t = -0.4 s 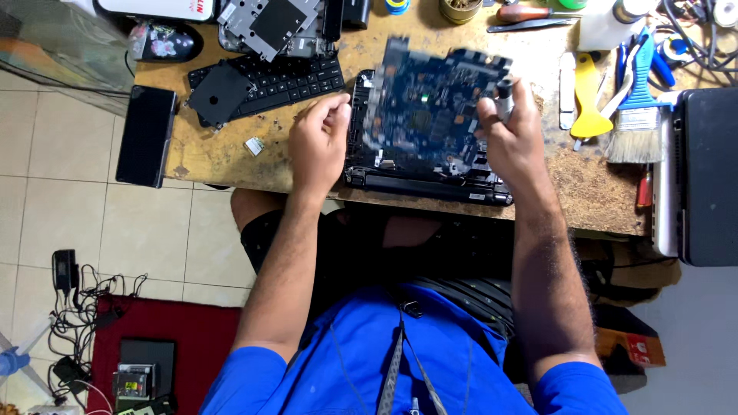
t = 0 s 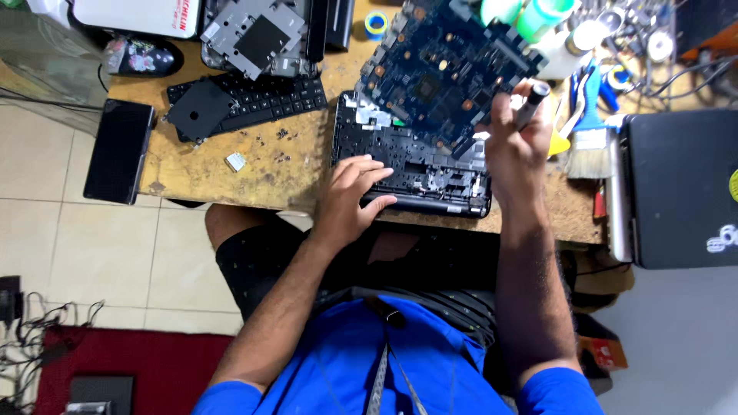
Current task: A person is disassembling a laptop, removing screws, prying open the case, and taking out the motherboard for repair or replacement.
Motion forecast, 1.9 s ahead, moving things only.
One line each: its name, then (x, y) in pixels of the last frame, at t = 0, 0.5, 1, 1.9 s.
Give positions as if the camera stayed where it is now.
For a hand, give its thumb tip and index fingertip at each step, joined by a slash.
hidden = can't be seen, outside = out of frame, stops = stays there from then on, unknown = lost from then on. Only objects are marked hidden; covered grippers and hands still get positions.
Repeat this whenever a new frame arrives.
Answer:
blue laptop motherboard: (444, 75) (356, 136) (312, 133) (350, 144)
black and silver screwdriver: (529, 107) (528, 109) (527, 110) (455, 75)
left hand: (396, 200)/(389, 170) (290, 178)/(359, 131) (303, 153)/(313, 135) (326, 167)/(336, 153)
right hand: (499, 100)/(507, 98) (421, 181)/(398, 181) (523, 143)/(539, 94) (492, 115)/(494, 96)

